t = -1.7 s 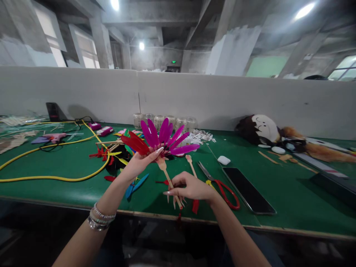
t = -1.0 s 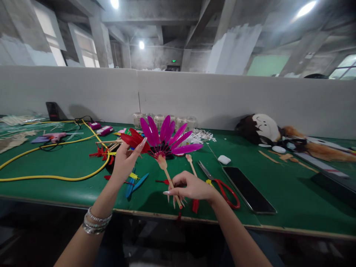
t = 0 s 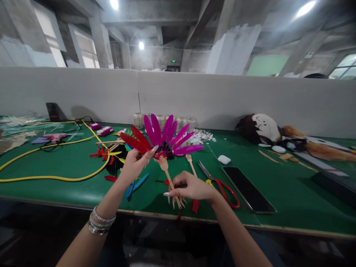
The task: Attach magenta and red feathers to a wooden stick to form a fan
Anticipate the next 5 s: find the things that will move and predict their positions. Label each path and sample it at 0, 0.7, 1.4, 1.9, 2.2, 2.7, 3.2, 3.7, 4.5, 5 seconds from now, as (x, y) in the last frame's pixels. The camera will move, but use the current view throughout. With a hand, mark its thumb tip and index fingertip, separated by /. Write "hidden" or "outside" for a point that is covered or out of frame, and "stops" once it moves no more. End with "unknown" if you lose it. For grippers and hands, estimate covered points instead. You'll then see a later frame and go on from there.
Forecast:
left hand: (156, 149)/(148, 161) (154, 152)/(152, 156) (156, 152)/(153, 159) (156, 151)/(152, 158) (153, 149)/(153, 152) (152, 148)/(154, 146) (161, 150)/(163, 145) (155, 147)/(157, 142) (153, 144)/(155, 139) (155, 149)/(157, 146)

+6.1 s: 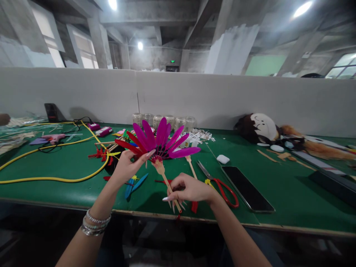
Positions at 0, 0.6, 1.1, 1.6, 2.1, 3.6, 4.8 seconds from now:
feather fan with wooden handle: (156, 151) (156, 152) (156, 152) (166, 141) stops
red feather: (107, 179) (107, 179) (107, 179) (107, 179) (111, 186) (137, 184) hidden
left hand: (151, 154)/(152, 159) (150, 152)/(143, 165) (150, 152)/(143, 165) (124, 168)/(119, 171) (116, 186)/(113, 185) (140, 185)/(140, 169) (137, 148)/(139, 157)
right hand: (168, 200)/(172, 203) (168, 201)/(172, 203) (168, 200)/(172, 202) (167, 186)/(169, 191) (167, 187)/(168, 191) (167, 183)/(169, 188) (166, 189)/(168, 194)

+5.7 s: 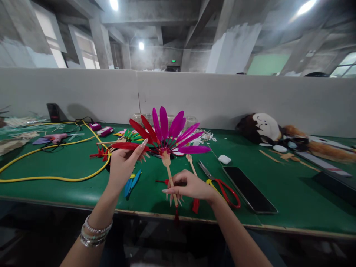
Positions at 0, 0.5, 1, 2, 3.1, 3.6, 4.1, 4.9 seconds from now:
feather fan with wooden handle: (165, 142) (165, 142) (162, 144) (163, 145) stops
left hand: (144, 145)/(145, 152) (142, 149)/(144, 158) (146, 152)/(148, 157) (142, 148)/(142, 153) (159, 152)/(163, 148) (159, 150)/(162, 150) (155, 152)/(147, 163) (154, 152)/(151, 162)

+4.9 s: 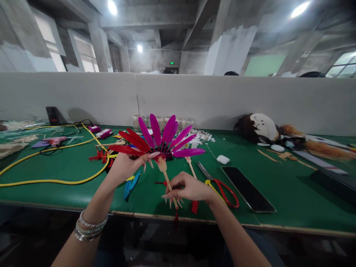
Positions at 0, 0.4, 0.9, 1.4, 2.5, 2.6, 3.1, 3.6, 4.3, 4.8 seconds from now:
left hand: (152, 154)/(149, 163) (152, 154)/(150, 164) (156, 154)/(159, 152) (157, 153)/(161, 150) (155, 150)/(157, 149) (155, 151)/(154, 152) (152, 155)/(146, 164) (152, 156)/(147, 166) (163, 156)/(166, 152) (162, 157)/(164, 151)

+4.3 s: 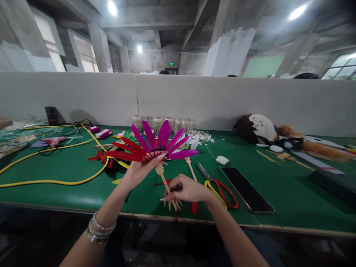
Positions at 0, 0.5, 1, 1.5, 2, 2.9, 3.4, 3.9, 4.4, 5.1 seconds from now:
feather fan with wooden handle: (157, 153) (156, 154) (158, 153) (165, 145) (153, 157) (150, 157) (152, 156) (160, 143) (156, 146) (159, 144)
red feather: (122, 156) (126, 152) (132, 145) (182, 132) (172, 137) (168, 136) (170, 137) (144, 139) (125, 148) (132, 148)
left hand: (162, 157)/(166, 152) (162, 158)/(164, 152) (159, 162)/(159, 156) (125, 161)/(129, 165) (130, 123)/(146, 128) (138, 138)/(142, 115) (134, 145)/(136, 117) (125, 148)/(129, 148) (145, 162)/(147, 166) (155, 171)/(157, 178)
right hand: (165, 201)/(167, 203) (164, 200)/(169, 204) (163, 194)/(163, 197) (164, 187)/(158, 189) (164, 199)/(157, 203) (164, 198)/(158, 201) (166, 198)/(159, 201) (165, 183)/(161, 181) (164, 185)/(161, 183) (168, 182)/(165, 180)

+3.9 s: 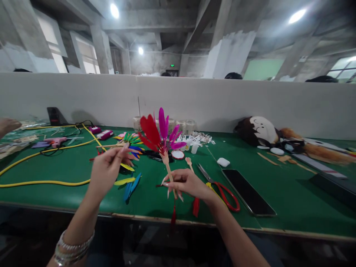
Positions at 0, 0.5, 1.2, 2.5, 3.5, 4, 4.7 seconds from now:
feather fan with wooden handle: (162, 145) (159, 148) (161, 146) (170, 142) (166, 144) stops
red feather: (147, 142) (128, 150) (134, 150) (143, 144) (137, 146) (137, 147) (136, 150)
red feather: (166, 185) (166, 185) (166, 185) (150, 172) (136, 153) (142, 158) (142, 160)
left hand: (129, 151)/(133, 151) (148, 164)/(150, 168) (157, 174)/(159, 180) (155, 169)/(154, 173) (144, 149)/(143, 151) (150, 153)/(145, 159) (148, 156)/(144, 163)
right hand: (168, 186)/(163, 184) (167, 188)/(163, 186) (171, 185)/(167, 183) (178, 180)/(175, 177) (175, 185)/(172, 182) stops

